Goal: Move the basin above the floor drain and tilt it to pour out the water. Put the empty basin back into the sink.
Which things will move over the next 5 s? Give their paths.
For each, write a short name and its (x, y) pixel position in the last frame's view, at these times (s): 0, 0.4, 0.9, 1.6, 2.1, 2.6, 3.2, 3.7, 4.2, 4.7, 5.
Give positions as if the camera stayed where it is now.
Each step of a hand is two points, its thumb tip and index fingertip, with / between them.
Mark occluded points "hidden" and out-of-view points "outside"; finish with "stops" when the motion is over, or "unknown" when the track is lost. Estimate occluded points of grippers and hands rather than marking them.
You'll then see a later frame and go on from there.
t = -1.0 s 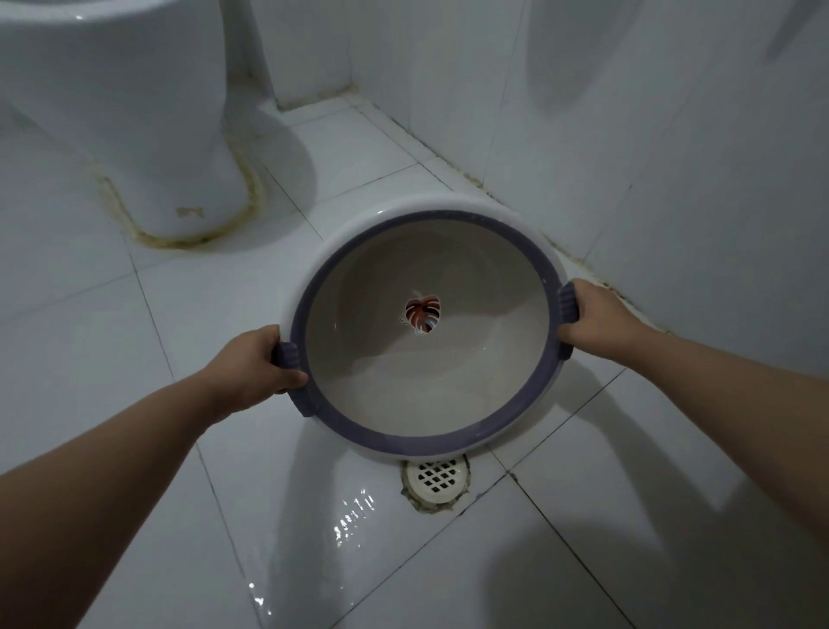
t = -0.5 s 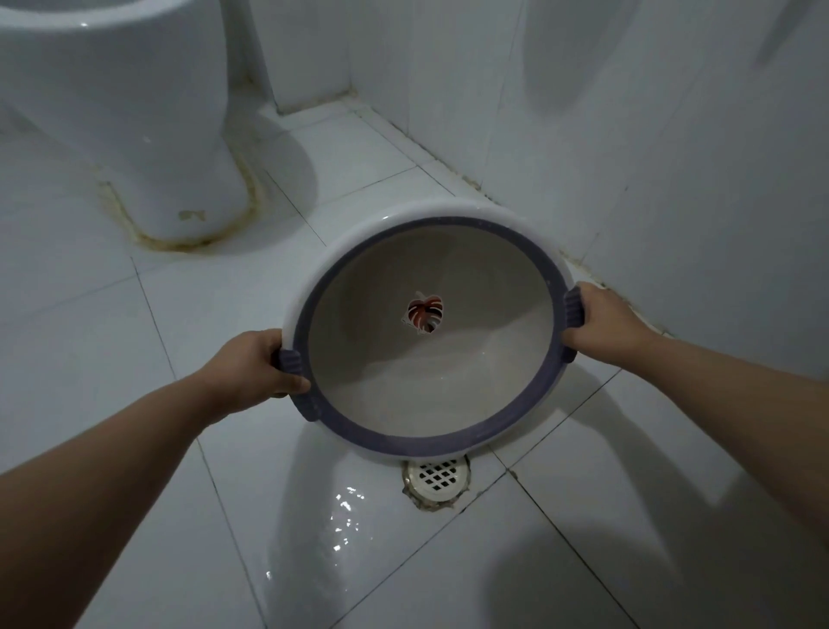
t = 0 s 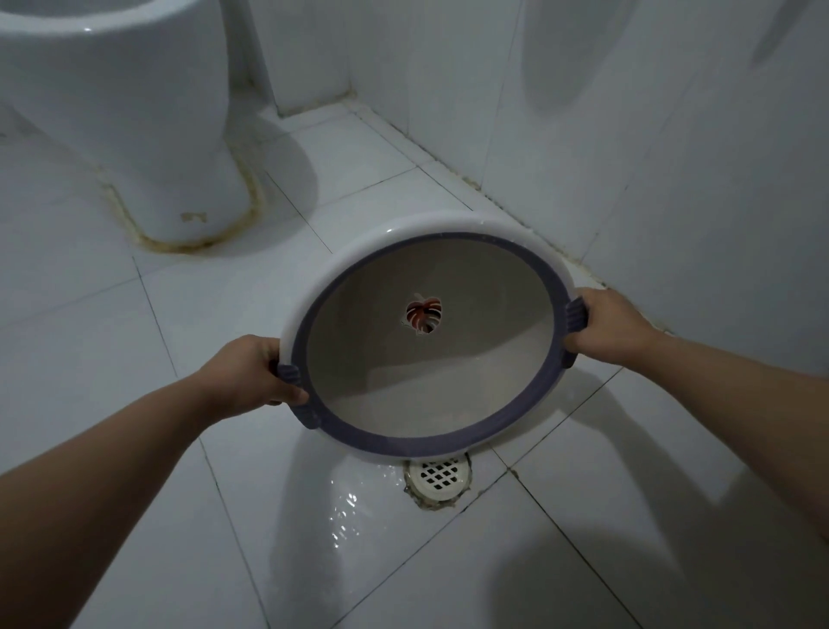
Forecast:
white plastic basin with purple rim: (429, 336) (430, 338) (432, 341) (438, 345) (441, 349) (441, 348) (437, 338) (413, 333) (401, 331) (367, 266) (306, 16)
left hand: (302, 401)/(309, 378) (299, 408)/(305, 388) (303, 420)/(302, 398) (315, 432)/(309, 403) (320, 433)/(310, 404) (322, 430)/(311, 401) (312, 415)/(304, 394) (286, 342)/(282, 339) (269, 280)/(272, 291) (192, 194)/(195, 207) outside
right hand: (567, 345)/(567, 329) (572, 335)/(579, 328) (574, 342)/(569, 330) (576, 348)/(583, 345) (571, 378)/(582, 362) (569, 378)/(580, 360) (577, 340)/(583, 341) (537, 274)/(532, 263) (501, 260)/(510, 242) (496, 190)/(501, 180) outside

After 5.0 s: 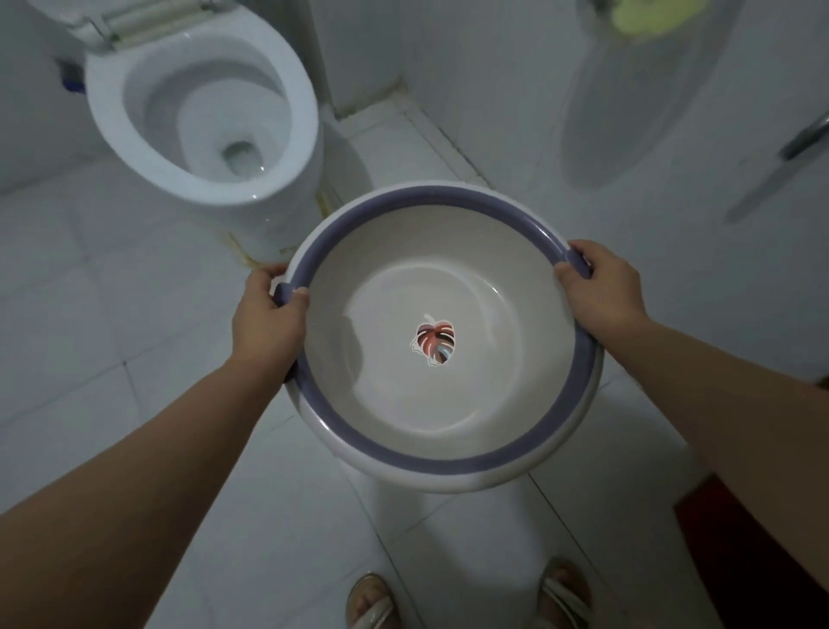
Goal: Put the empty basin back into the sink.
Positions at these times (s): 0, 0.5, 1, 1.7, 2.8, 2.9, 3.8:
white plastic basin with purple rim: (439, 336) (568, 95) hidden hidden hidden hidden hidden
left hand: (299, 282)/(284, 261) outside unknown
right hand: (561, 261)/(566, 242) outside unknown

